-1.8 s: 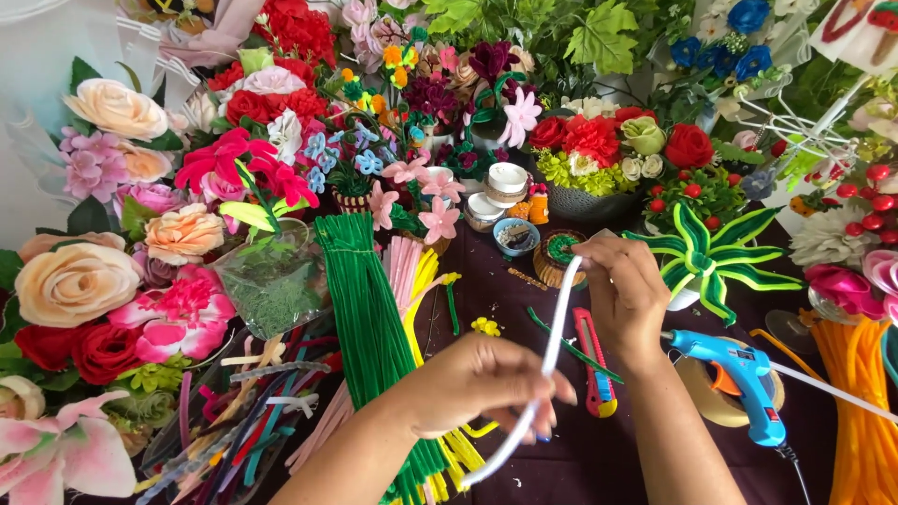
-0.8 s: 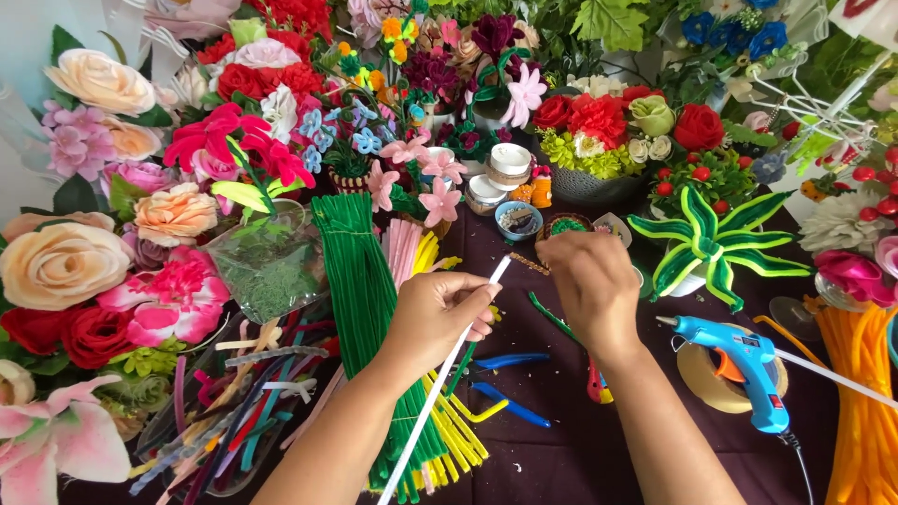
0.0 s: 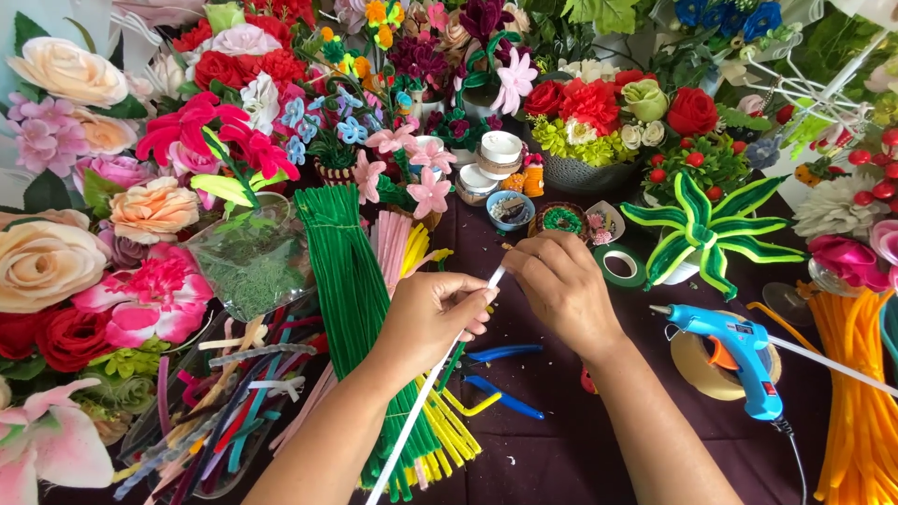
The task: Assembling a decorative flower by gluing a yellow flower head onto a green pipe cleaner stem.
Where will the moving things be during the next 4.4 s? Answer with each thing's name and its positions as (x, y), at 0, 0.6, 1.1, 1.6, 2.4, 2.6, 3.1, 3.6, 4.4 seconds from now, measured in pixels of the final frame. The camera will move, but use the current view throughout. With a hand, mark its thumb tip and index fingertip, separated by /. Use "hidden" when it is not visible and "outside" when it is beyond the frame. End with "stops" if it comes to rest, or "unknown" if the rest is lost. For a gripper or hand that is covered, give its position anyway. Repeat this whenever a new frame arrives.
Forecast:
left hand: (489, 299)/(497, 288) (471, 292)/(483, 282) (476, 296)/(488, 288) (476, 290)/(483, 287) stops
right hand: (508, 257)/(503, 260) (512, 253)/(506, 247) (498, 266)/(495, 264) (502, 258)/(501, 255) (490, 268)/(484, 265) (502, 262)/(494, 253) (496, 269)/(492, 271) (496, 267)/(490, 261) (492, 270)/(490, 261)

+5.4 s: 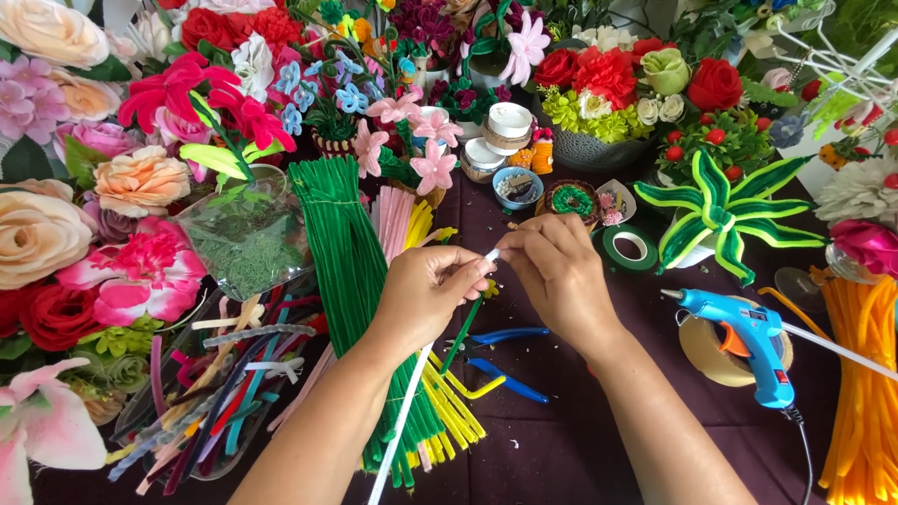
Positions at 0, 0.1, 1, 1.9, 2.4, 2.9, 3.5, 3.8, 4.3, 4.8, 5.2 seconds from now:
long white pipe cleaner: (417, 376) (416, 377) (421, 375) (421, 366) (421, 369) (422, 371) (415, 375) (410, 373) (415, 389) (422, 398) (422, 398)
blue-handled wire cutters: (502, 356) (502, 356) (502, 356) (556, 327) (511, 287) (503, 286) (511, 286) (523, 280) (503, 300) (520, 310) (521, 329)
small white pipe cleaner ball: hidden hidden hidden (482, 224) (486, 230) (489, 234) (499, 236) (507, 230) (487, 236) (465, 243) (472, 248)
left hand: (484, 268)/(495, 265) (488, 267)/(496, 266) (485, 260)/(493, 263) (469, 243)/(477, 236) (474, 244)/(479, 238) (476, 245)/(481, 238) (475, 252)/(479, 243) (444, 246)/(449, 222) (473, 260)/(476, 250) (462, 238)/(466, 231) (476, 244)/(475, 232)
right hand: (503, 246)/(501, 243) (504, 248)/(502, 251) (498, 250)/(485, 247) (559, 357)/(542, 318) (513, 310)/(502, 272) (502, 304)/(490, 278) (503, 302)/(510, 274) (516, 295)/(525, 270) (502, 315)/(513, 274) (508, 326)/(544, 299) (494, 281)/(498, 254)

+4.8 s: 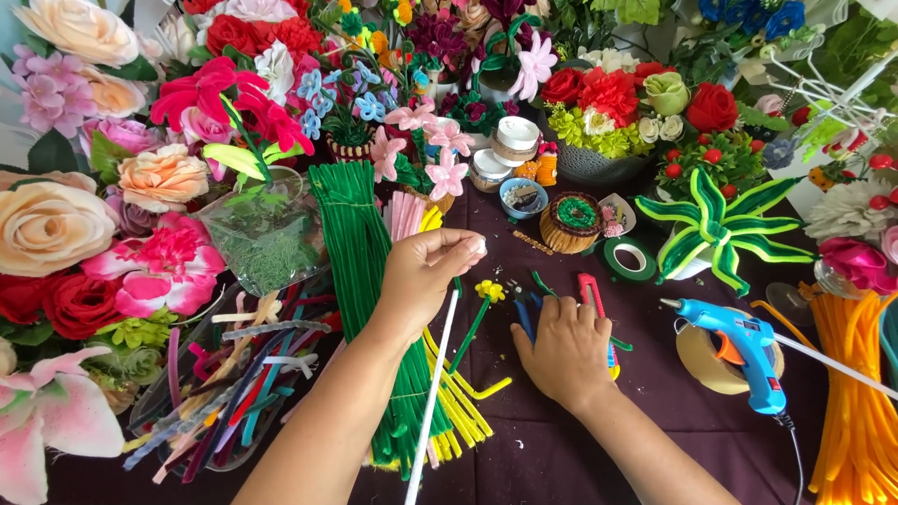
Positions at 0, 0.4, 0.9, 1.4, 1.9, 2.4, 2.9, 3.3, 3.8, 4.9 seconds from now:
yellow flower with green stem: (490, 290) (490, 290) (490, 290) (490, 290) (486, 289) (520, 262) (517, 260) (523, 270) (522, 265) (513, 262)
small white pipe cleaner ball: (480, 247) (488, 252) (494, 269) (500, 270) (518, 266) (537, 262) (558, 257) (527, 276) hidden (516, 278)
left hand: (478, 241)/(480, 236) (491, 248)/(490, 236) (499, 268)/(486, 229) (497, 272)/(483, 224) (472, 242)/(481, 234) (513, 271)/(521, 256) (506, 265)/(511, 253) (507, 271)/(511, 261) (505, 266)/(531, 251) (511, 273)/(516, 252)
right hand: (513, 330)/(548, 306) (506, 284)/(511, 258) (495, 273)/(494, 263) (496, 280)/(495, 267) (495, 302)/(492, 297) (536, 280)/(531, 283) (565, 258)/(560, 254) (540, 270)/(534, 267) (531, 266)/(534, 265) (530, 267)/(534, 253)

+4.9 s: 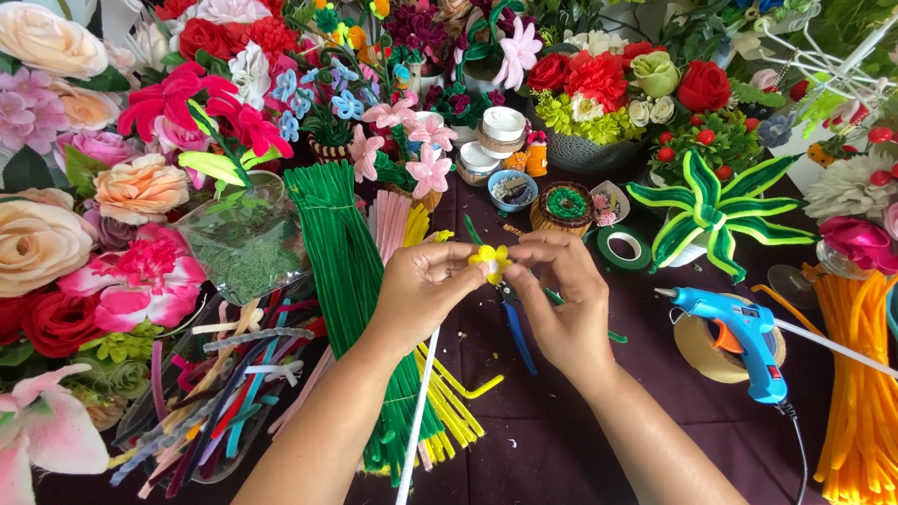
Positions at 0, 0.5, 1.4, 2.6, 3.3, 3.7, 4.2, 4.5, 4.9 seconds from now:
yellow flower with green stem: (490, 261) (488, 262) (477, 240) (424, 202) (475, 241) (472, 248) (473, 253) (475, 262) (475, 261)
small white pipe cleaner ball: (495, 276) (490, 291) (479, 316) stops
blue hot glue gun: (741, 325) (741, 325) (703, 308) (745, 324) (731, 323) stops
left hand: (489, 272)/(495, 250) (487, 274)/(493, 250) (468, 256)/(469, 229) (419, 216)/(421, 201) (471, 257)/(469, 230) (471, 257)/(473, 239) (470, 262)/(468, 246) (481, 271)/(474, 253) (481, 269)/(475, 257)
right hand: (507, 265)/(511, 250) (502, 268)/(502, 260) (645, 286)/(644, 283) (752, 356)/(767, 355) (498, 241)/(491, 235) (485, 250)/(485, 253) (495, 250)/(489, 251) (493, 249)/(492, 256) (491, 257)/(489, 266)

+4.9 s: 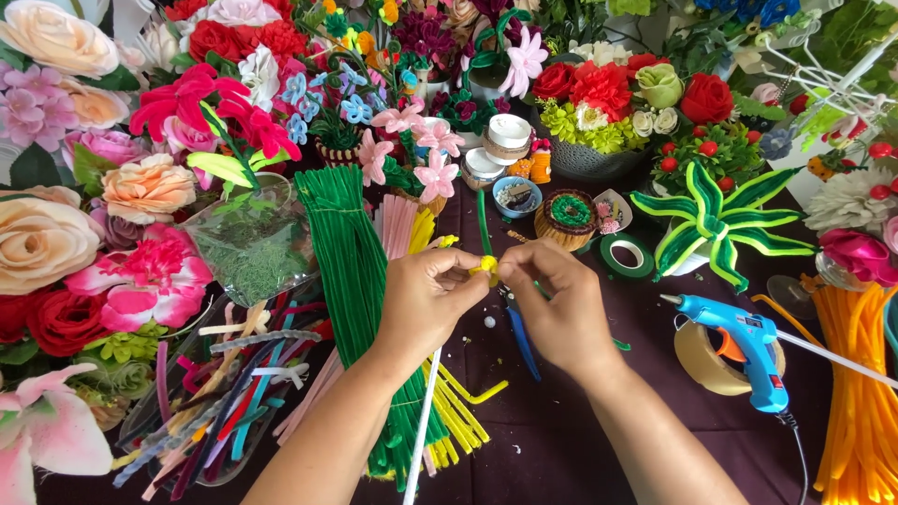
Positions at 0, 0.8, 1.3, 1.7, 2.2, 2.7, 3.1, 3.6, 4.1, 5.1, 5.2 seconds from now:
left hand: (492, 275)/(486, 263) (492, 274)/(486, 261) (480, 263)/(476, 253) (487, 267)/(480, 253) (483, 258)/(480, 241) (488, 268)/(489, 247) (485, 256)/(486, 240) (492, 266)/(492, 246) (493, 262)/(491, 242) stops

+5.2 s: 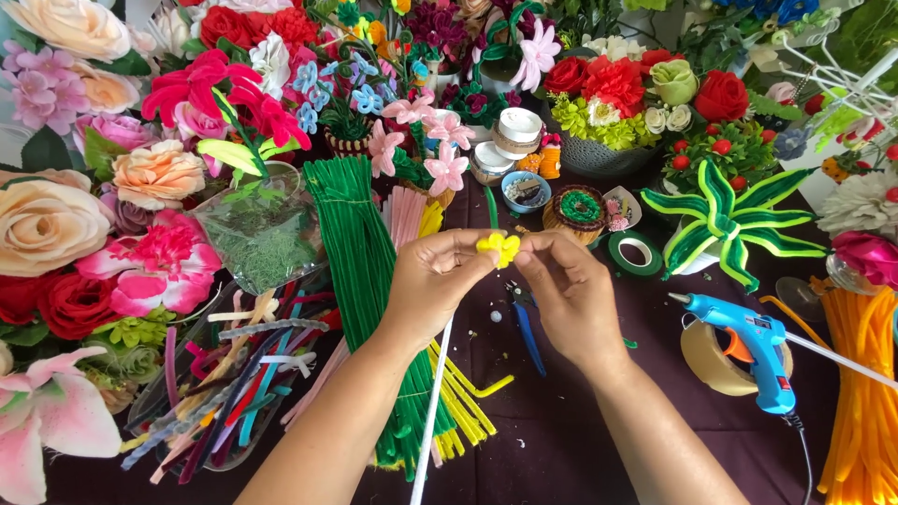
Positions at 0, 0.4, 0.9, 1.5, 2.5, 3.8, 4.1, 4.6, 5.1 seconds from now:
yellow flower with green stem: (498, 248) (502, 257) (507, 257) (508, 263) (503, 252) (516, 265) (512, 263) (512, 271) (504, 252)
left hand: (503, 257)/(501, 234) (505, 265)/(502, 242) (504, 270)/(505, 245) (508, 271)/(510, 253) (512, 261)/(509, 239) (510, 273)/(518, 248) (499, 266)/(504, 257) (508, 266)/(509, 269) (502, 265)/(502, 261)

